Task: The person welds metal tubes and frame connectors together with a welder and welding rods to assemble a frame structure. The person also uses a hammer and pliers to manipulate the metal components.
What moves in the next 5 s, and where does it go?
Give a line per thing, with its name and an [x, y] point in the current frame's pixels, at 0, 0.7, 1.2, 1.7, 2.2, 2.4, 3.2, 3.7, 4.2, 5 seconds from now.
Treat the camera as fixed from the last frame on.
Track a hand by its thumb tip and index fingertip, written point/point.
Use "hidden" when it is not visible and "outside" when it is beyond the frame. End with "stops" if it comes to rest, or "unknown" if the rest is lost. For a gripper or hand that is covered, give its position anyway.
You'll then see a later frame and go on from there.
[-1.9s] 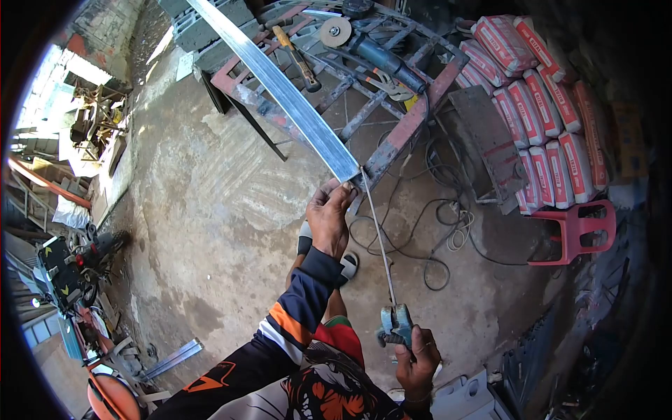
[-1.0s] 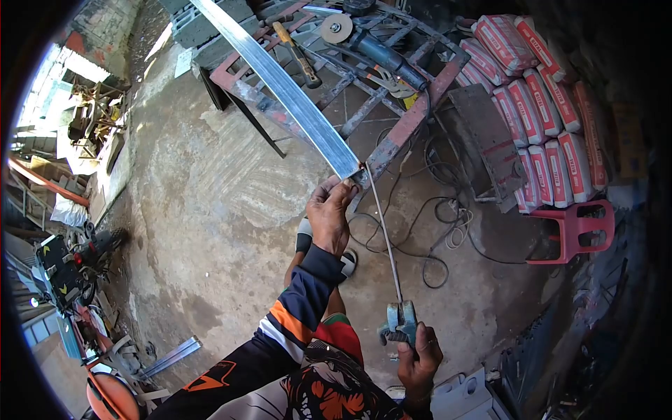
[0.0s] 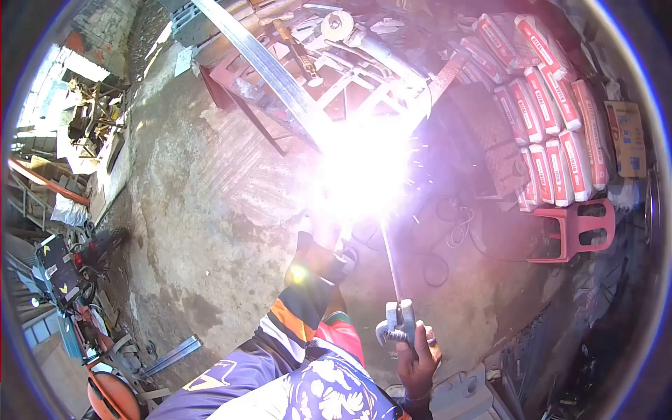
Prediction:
teal electrode holder with welding rod: [401, 322] [415, 325] [408, 323] [408, 321] [409, 319] [408, 318] [426, 312] [462, 285] [495, 67] [464, 63]
left hand: [334, 194]/[339, 180] [346, 181]/[342, 176] [347, 181]/[345, 176] [347, 181]/[345, 177] [345, 181]/[344, 177] [346, 182]/[343, 177] [346, 181]/[343, 177] [346, 181]/[343, 177] [344, 178]/[341, 175] [327, 167]/[338, 170]
right hand: [399, 344]/[416, 322] [407, 345]/[424, 326] [405, 342]/[423, 321] [405, 341]/[423, 318] [405, 339]/[423, 316] [405, 339]/[423, 316] [417, 335]/[435, 311] [448, 307]/[467, 283] [479, 80]/[494, 80] [452, 79]/[466, 72]

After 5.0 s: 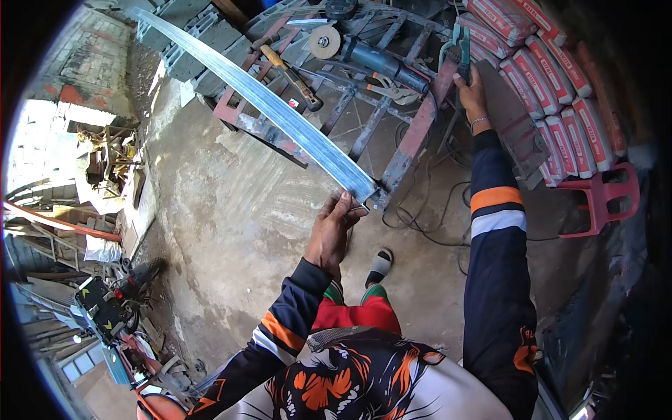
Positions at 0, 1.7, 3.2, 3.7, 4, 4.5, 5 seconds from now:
hammer with orange handle: [290, 75] [363, 177] [359, 273] [363, 273] [364, 275] [365, 271] [364, 267]
long galvanized steel tube: [267, 105] [264, 100] [263, 96] [262, 94] [261, 91] stops
small metal angle bracket: [366, 201] hidden [390, 229] stops
left hand: [342, 194]/[353, 193] [312, 153]/[328, 137] [329, 179]/[339, 157] [329, 176]/[338, 157] [330, 178]/[338, 159] [327, 177]/[341, 154] [323, 183]/[345, 151]
right hand: [453, 72]/[466, 61] [337, 197]/[347, 184] [345, 275]/[371, 264] [348, 273]/[374, 261] [355, 275]/[374, 258] [354, 272]/[373, 253] [359, 272]/[372, 252]

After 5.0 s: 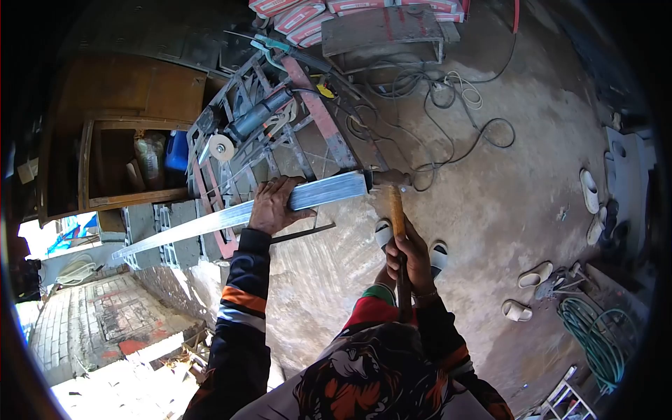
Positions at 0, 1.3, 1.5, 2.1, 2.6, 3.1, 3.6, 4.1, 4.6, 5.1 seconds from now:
hammer with orange handle: [398, 229] [414, 229] [412, 231] [405, 237] [411, 245] [395, 237] [339, 198] [257, 178] [268, 171] [268, 171]
long galvanized steel tube: [237, 214] [256, 216] [255, 216] [245, 215] stops
small metal angle bracket: [369, 182] [377, 176] [371, 178] [354, 187] [352, 201] [287, 206] [255, 220] [223, 266] [217, 232] [342, 206]
left hand: [313, 216]/[300, 183] [308, 225]/[294, 173] [308, 216]/[279, 174] [375, 214]/[363, 211] [379, 214]/[373, 215] [303, 218]/[305, 217] [271, 232]/[273, 229] [251, 275]/[249, 273] [258, 247]/[255, 244] [359, 235]/[360, 229]
right hand: [399, 237]/[396, 214] [416, 238]/[406, 224] [416, 244]/[403, 228] [404, 255]/[395, 229] [408, 267]/[400, 238] [385, 264]/[384, 231] [325, 226]/[311, 190] [254, 182]/[234, 179] [269, 184]/[269, 179] [366, 235]/[366, 226]

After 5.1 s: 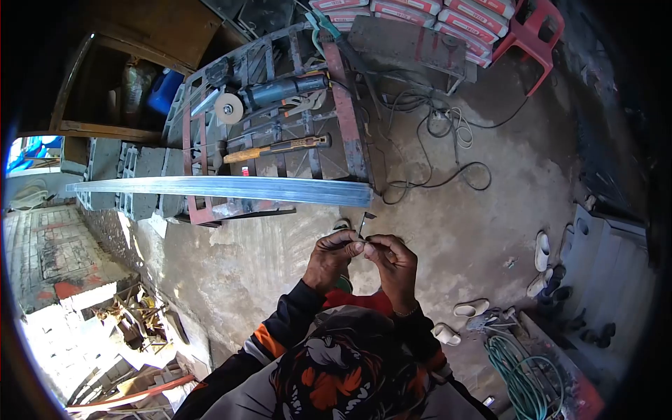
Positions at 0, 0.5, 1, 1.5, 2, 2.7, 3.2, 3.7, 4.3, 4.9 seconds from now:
small metal angle bracket: [365, 223] [390, 227] [396, 215] [406, 216] [378, 199] [340, 192] [336, 194] stops
left hand: [358, 246]/[360, 240] [385, 248]/[388, 240] [305, 198]/[318, 202] [295, 207]/[284, 172] [263, 204]/[264, 174] [255, 200]/[256, 175] [259, 200]/[251, 175] [342, 211]/[349, 209] [341, 206]/[343, 205] [339, 207]/[344, 205]
right hand: [369, 249]/[369, 240] [397, 246]/[397, 239] [400, 236]/[401, 229] [411, 237]/[411, 229] [386, 215]/[387, 209] [353, 207]/[351, 201] [347, 210]/[346, 203] [350, 211]/[346, 202] [373, 210]/[371, 194] [387, 203]/[385, 192]

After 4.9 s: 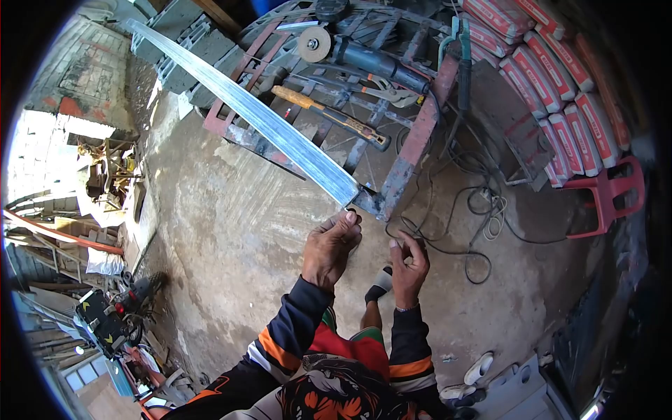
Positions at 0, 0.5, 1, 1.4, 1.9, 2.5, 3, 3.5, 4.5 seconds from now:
teal electrode holder with welding rod: [462, 41] [462, 41] [462, 41] [462, 41] [462, 41] [464, 50] [484, 30] [523, 176] [462, 322]
right hand: [393, 244]/[400, 233] [393, 243]/[398, 233] [400, 238]/[404, 230] [423, 210]/[426, 202] [428, 143]/[433, 132] [455, 74]/[466, 68] [472, 46]/[475, 43] [521, 189]/[513, 175] [424, 363]/[472, 312]

